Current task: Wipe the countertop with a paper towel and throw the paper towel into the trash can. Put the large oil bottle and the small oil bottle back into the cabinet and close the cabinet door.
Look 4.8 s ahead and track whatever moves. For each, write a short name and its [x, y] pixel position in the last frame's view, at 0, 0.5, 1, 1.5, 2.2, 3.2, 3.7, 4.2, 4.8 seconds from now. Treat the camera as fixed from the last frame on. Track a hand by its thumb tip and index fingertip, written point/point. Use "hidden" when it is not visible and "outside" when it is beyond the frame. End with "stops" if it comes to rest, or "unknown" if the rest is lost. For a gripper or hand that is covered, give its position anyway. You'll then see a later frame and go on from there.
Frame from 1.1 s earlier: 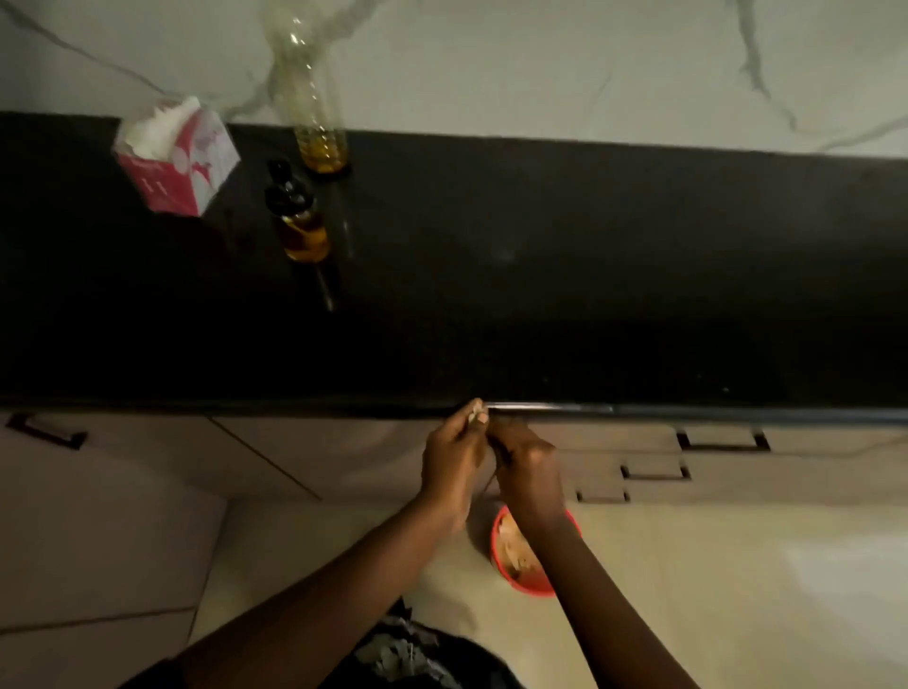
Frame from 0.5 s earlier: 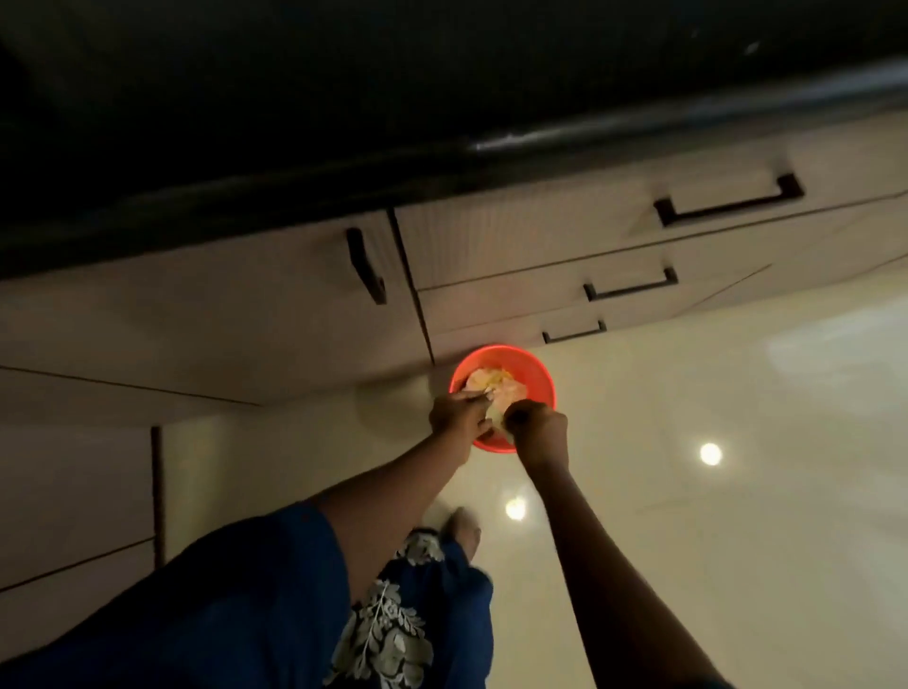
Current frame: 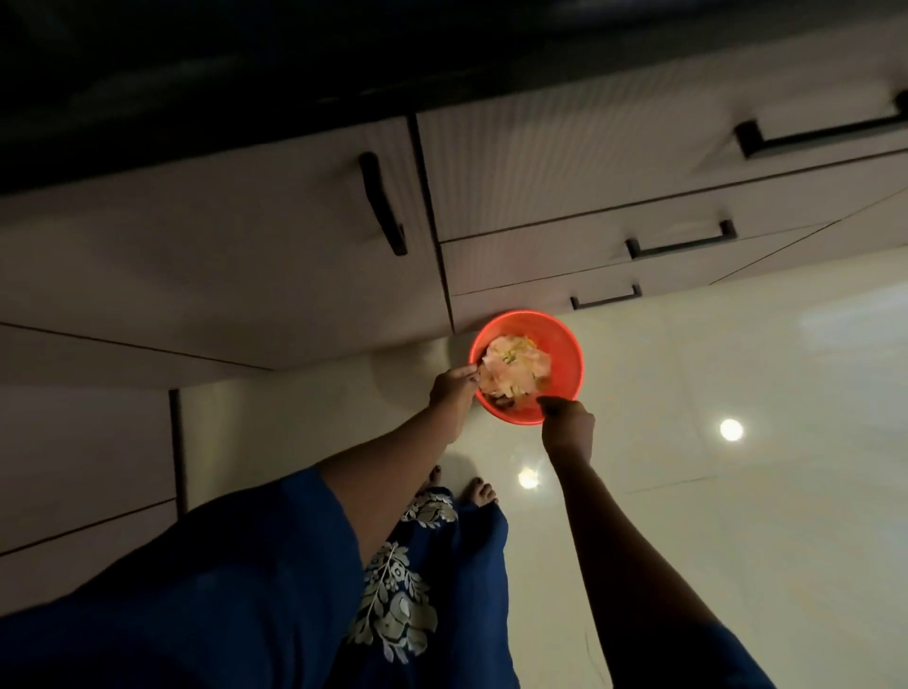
left hand: [478, 379]/[478, 368] [407, 341]/[412, 324] outside outside outside outside unknown
right hand: [554, 413]/[538, 398] [423, 377]/[415, 369] outside outside outside outside unknown

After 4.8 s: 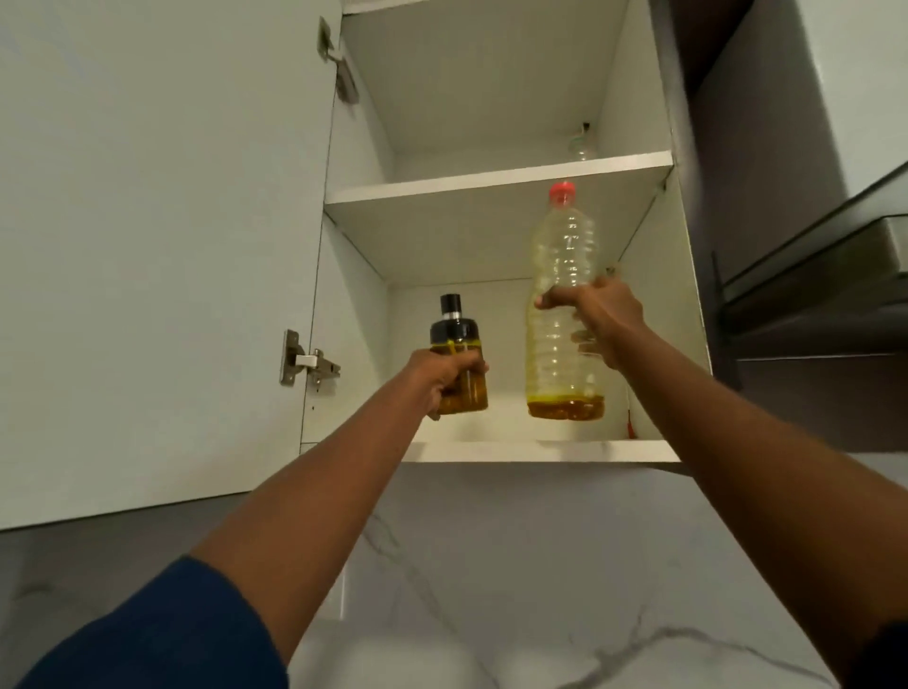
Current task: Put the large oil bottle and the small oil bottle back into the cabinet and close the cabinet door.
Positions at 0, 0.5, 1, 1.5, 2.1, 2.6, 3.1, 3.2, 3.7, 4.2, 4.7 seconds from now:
large clear oil bottle with red cap: [565, 305] [551, 346] [549, 347] [560, 327] [560, 327] [560, 327] hidden hidden hidden hidden hidden
small oil bottle with black cap: [457, 359] [485, 391] [483, 395] [471, 393] [471, 393] [471, 393] hidden hidden hidden hidden hidden
brown cabinet door with white inner side and paper notices: [159, 249] [159, 249] [159, 249] [159, 249] [31, 104] [44, 26] [459, 100] [499, 144] [519, 239] [510, 278] [489, 242]
left hand: [493, 367]/[467, 362] [517, 403]/[490, 393] [514, 396]/[476, 397] [341, 364]/[257, 315] unknown
right hand: [537, 298]/[568, 288] [526, 337]/[558, 328] [520, 337]/[560, 331] [344, 299]/[431, 261] unknown

